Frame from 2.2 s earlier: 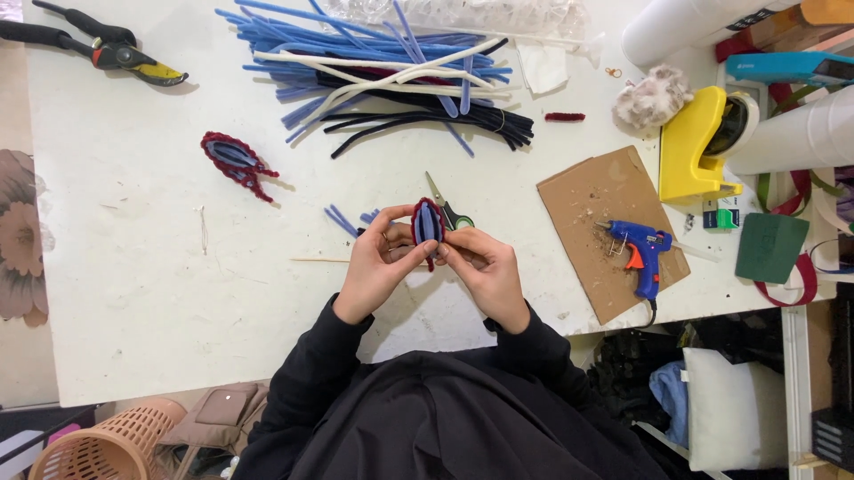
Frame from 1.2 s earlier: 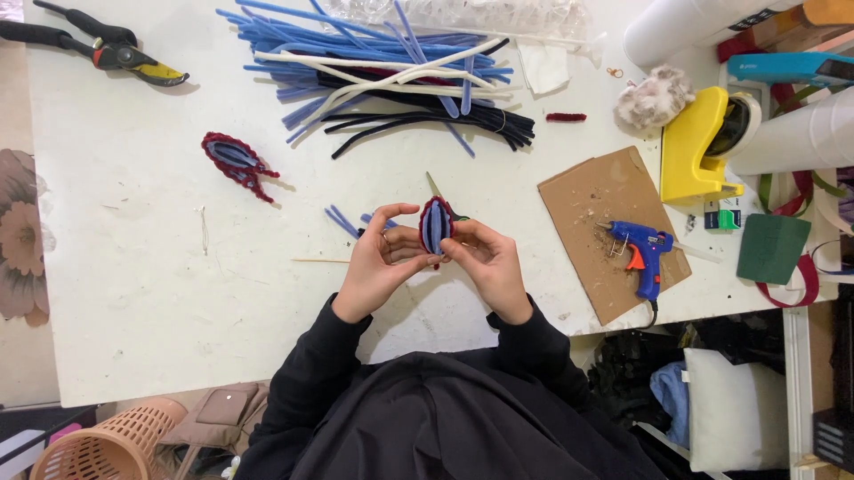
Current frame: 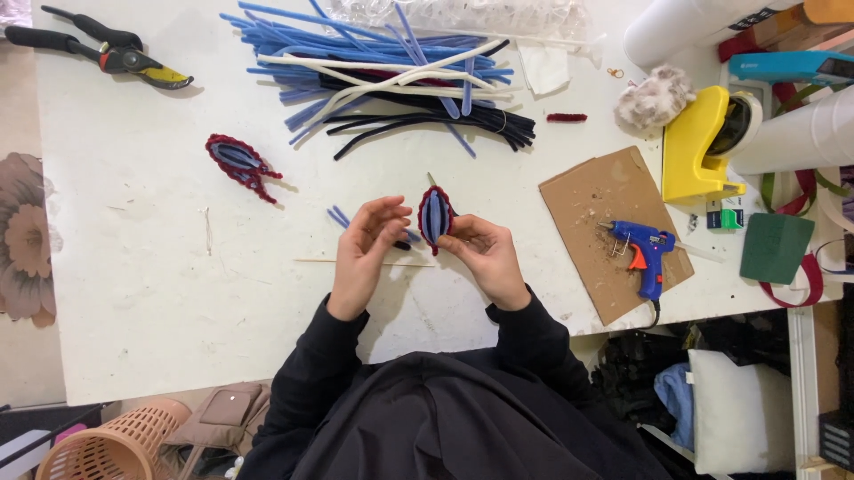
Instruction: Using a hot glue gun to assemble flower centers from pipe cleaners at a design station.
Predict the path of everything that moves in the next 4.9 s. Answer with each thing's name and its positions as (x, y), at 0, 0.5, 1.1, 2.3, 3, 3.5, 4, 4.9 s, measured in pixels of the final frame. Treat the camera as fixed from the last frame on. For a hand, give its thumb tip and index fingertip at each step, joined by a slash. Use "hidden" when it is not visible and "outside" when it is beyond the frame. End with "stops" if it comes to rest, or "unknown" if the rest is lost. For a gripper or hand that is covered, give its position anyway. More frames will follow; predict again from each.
left hand: (402, 222)/(400, 196) (419, 216)/(421, 199) (434, 241)/(429, 208) (414, 213)/(421, 202) (406, 206)/(420, 198) (413, 204)/(427, 204) (427, 237)/(414, 187) (415, 227)/(423, 195)

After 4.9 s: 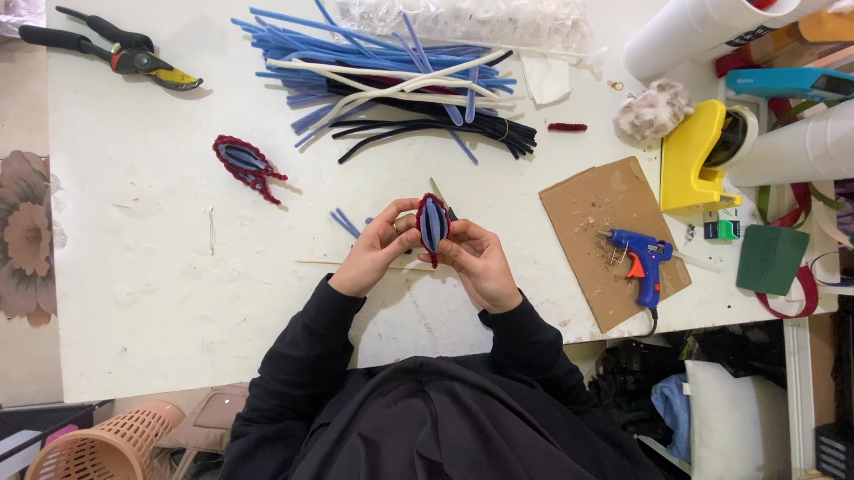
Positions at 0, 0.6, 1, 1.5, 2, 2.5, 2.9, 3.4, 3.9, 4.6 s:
left hand: (417, 231)/(426, 200) (410, 225)/(426, 201) (404, 220)/(426, 200) (398, 213)/(424, 200) (395, 212)/(420, 200) (391, 206)/(425, 201) (397, 216)/(423, 204) (412, 228)/(424, 206) stops
right hand: (436, 241)/(436, 234) (432, 247)/(432, 237) (429, 247)/(430, 238) (432, 241)/(434, 235) (427, 240)/(430, 233) (431, 240)/(433, 234) (431, 240)/(432, 232) (430, 244)/(430, 237) (438, 235)/(435, 229) (419, 247)/(423, 240)

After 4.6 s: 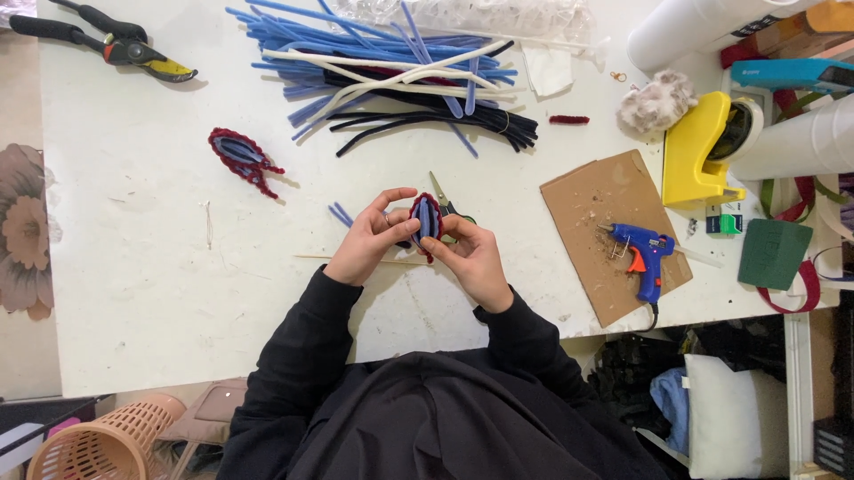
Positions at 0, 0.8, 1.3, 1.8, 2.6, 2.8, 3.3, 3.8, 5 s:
right hand: (418, 241)/(422, 235) (433, 232)/(431, 229) (431, 235)/(429, 232) (418, 243)/(421, 237) (420, 245)/(423, 238) (428, 239)/(424, 236) (423, 241)/(426, 233) (425, 243)/(424, 236) (423, 251)/(428, 234)

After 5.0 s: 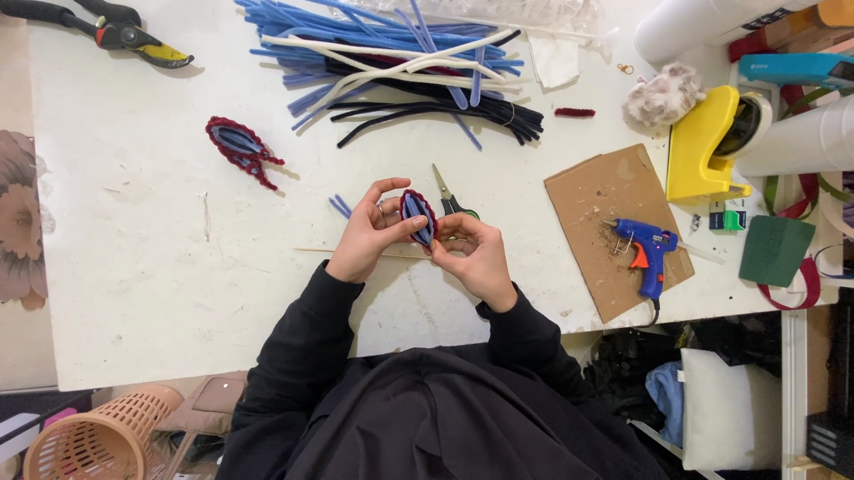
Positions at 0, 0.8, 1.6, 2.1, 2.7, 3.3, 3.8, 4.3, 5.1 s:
blue and burgundy pipe cleaner petal: (418, 217) (419, 217) (420, 219) (419, 218) (416, 212) (423, 204) (422, 199) (424, 202) (437, 195)
left hand: (426, 223)/(411, 183) (424, 224)/(409, 182) (428, 226)/(410, 183) (428, 226)/(409, 181) (418, 214)/(403, 177) (381, 190)/(411, 182) (425, 216)/(421, 200) (429, 225)/(424, 201) (391, 197)/(393, 190)
right hand: (426, 245)/(431, 228) (427, 237)/(427, 225) (426, 241)/(431, 227) (428, 245)/(430, 227) (428, 243)/(434, 220) (435, 232)/(441, 214) (434, 229)/(447, 206) (443, 226)/(451, 212) (459, 215)/(466, 205)

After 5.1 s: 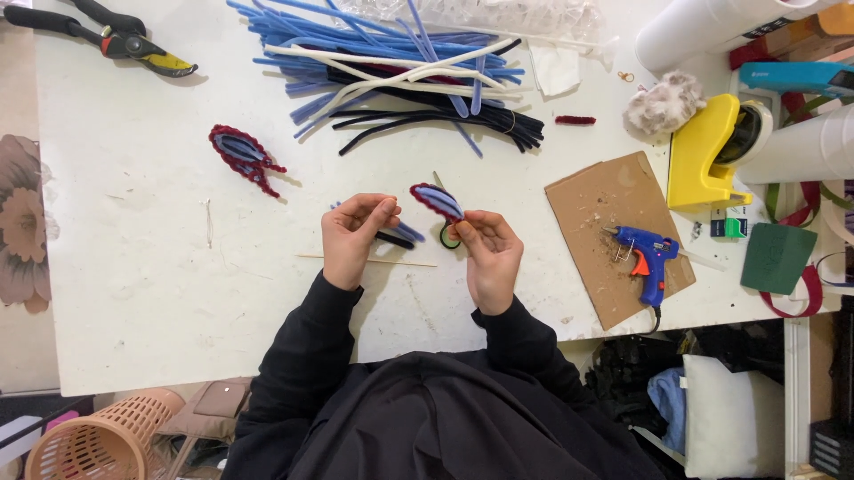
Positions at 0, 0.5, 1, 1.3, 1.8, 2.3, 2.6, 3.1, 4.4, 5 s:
blue and burgundy pipe cleaner petal: (438, 203) (438, 196) (425, 207) (425, 208) (426, 199) (417, 213) (421, 215) (413, 211) stops
left hand: (392, 204)/(393, 198) (410, 209)/(408, 187) (416, 214)/(412, 203) (414, 214)/(414, 205) (417, 214)/(413, 192) (425, 222)/(420, 212) (427, 226)/(422, 216) (422, 219)/(418, 211) (418, 224)/(406, 183) (416, 222)/(402, 182)
right hand: (460, 222)/(466, 213) (455, 224)/(450, 220) (441, 230)/(438, 229) (441, 231)/(439, 229) (442, 230)/(438, 220) (435, 234)/(431, 224) (434, 234)/(431, 226) (444, 228)/(430, 222) (432, 238)/(434, 226) (435, 233)/(435, 223)

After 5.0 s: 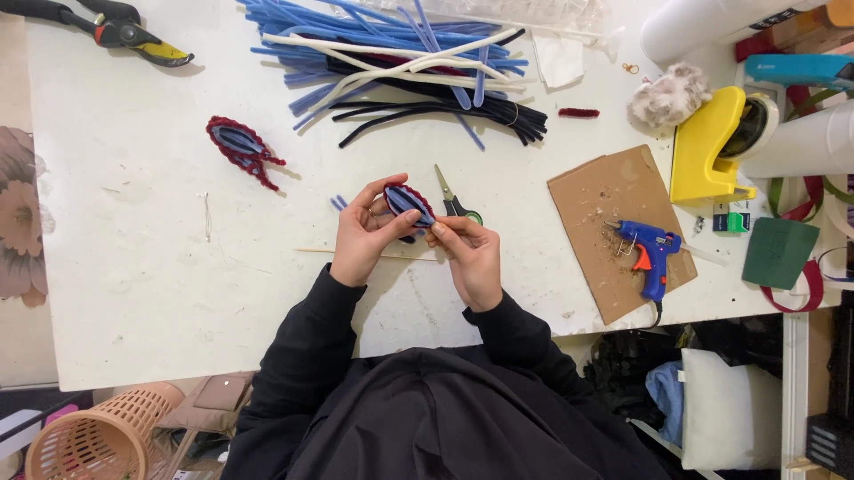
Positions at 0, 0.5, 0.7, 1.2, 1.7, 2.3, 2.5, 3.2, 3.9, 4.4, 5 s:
blue and burgundy pipe cleaner petal: (408, 205) (407, 204) (410, 207) (419, 220) (419, 229) (424, 229) (421, 216) (433, 216) stops
left hand: (417, 216)/(403, 176) (412, 209)/(399, 175) (417, 215)/(403, 177) (420, 233)/(415, 186) (420, 243)/(422, 193) (424, 245)/(423, 193) (423, 235)/(412, 181) (428, 232)/(412, 173) (431, 234)/(415, 173) (438, 241)/(418, 177) (436, 240)/(421, 183)
right hand: (436, 228)/(436, 217) (429, 235)/(438, 216) (426, 233)/(435, 216) (434, 240)/(441, 231) (438, 251)/(440, 246) (430, 256)/(457, 201) (439, 241)/(444, 218) (438, 235)/(439, 224) stops

